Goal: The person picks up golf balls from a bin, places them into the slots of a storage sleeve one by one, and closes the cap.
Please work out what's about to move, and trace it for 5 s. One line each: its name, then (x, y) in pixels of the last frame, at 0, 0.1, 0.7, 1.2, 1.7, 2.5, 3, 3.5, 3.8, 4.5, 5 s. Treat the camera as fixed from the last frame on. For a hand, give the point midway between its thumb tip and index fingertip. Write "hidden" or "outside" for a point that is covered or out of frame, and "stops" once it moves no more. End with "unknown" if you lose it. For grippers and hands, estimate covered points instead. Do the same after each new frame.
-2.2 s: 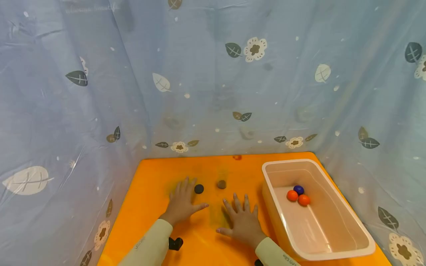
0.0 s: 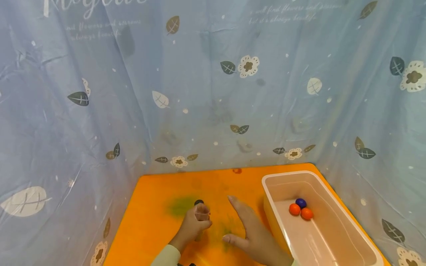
clear plastic storage sleeve: (202, 216) (204, 220) (210, 233) (205, 230) (205, 228) (203, 228) (203, 229) (204, 230) (204, 231) (205, 228) (208, 227)
orange golf ball: (295, 210) (295, 210) (295, 210) (295, 210) (295, 210) (286, 203) (286, 198) (289, 179) (289, 163) (255, 172) (221, 196)
left hand: (213, 218) (214, 223) (221, 238) (216, 234) (215, 234) (215, 232) (214, 233) (216, 236) (216, 237) (216, 233) (218, 232)
right hand: (227, 217) (231, 207) (268, 165) (282, 162) (285, 181) (286, 208) (285, 202) (285, 179) (286, 161) (253, 173) (220, 197)

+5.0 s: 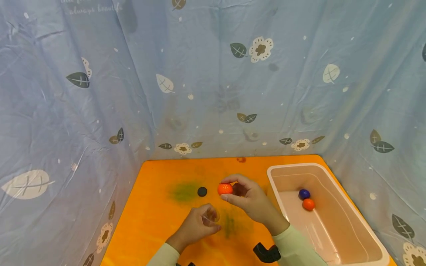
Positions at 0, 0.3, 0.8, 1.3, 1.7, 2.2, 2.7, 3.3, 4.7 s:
orange golf ball: (225, 190) (218, 202) (216, 213) (209, 221) stops
right hand: (224, 191) (216, 204) (213, 215) (215, 212) (217, 207) (231, 191) (259, 172) (287, 161) (301, 174)

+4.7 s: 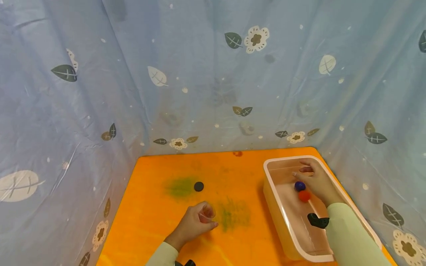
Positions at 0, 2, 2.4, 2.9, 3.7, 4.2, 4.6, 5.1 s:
orange golf ball: (304, 196) (296, 191) (296, 180) (294, 171) (282, 164) (256, 172) (235, 185) (218, 204)
right hand: (298, 167) (294, 194) (295, 183) (291, 173) (279, 164) (253, 174) (232, 189) (215, 206)

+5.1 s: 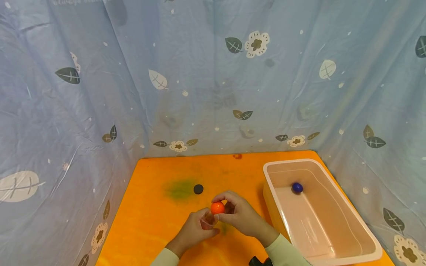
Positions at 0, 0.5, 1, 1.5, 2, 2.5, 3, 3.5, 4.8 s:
orange golf ball: (218, 208) (215, 213) (208, 223) stops
right hand: (215, 210) (212, 216) (214, 213) (219, 202) (234, 185) (255, 170) (272, 167) (286, 163) (298, 179)

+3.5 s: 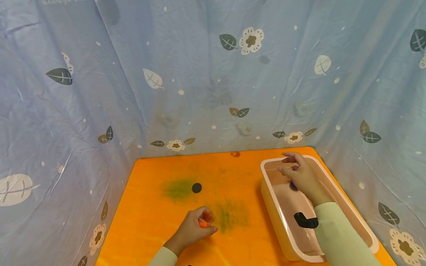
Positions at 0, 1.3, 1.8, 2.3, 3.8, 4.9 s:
blue golf ball: (294, 185) (294, 185) (294, 185) (289, 183) (288, 166) (261, 169)
right hand: (282, 160) (295, 175) (290, 185) (290, 188) (284, 166) (259, 169)

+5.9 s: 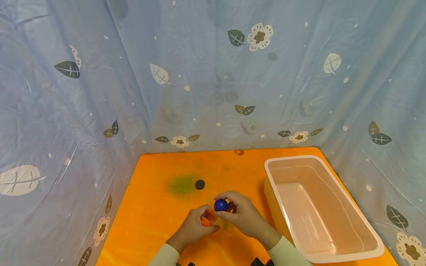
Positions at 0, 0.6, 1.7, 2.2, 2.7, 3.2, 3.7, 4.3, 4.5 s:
clear plastic storage sleeve: (209, 218) (210, 218) (205, 219) (169, 215) (144, 207) (145, 212) (142, 215) (144, 215) (146, 215)
blue golf ball: (221, 206) (217, 212) (205, 218) (169, 214) (144, 206) (145, 212) (142, 215) (144, 214) (146, 214)
round black cap: (200, 185) (200, 185) (200, 185) (200, 185) (200, 185) (200, 185) (201, 184) (207, 182) (211, 180)
left hand: (218, 225) (222, 222) (215, 224) (179, 216) (154, 206) (155, 211) (153, 213) (155, 213) (156, 214)
right hand: (215, 208) (211, 216) (214, 210) (214, 210) (212, 203) (201, 186) (198, 185) (204, 182) (208, 180)

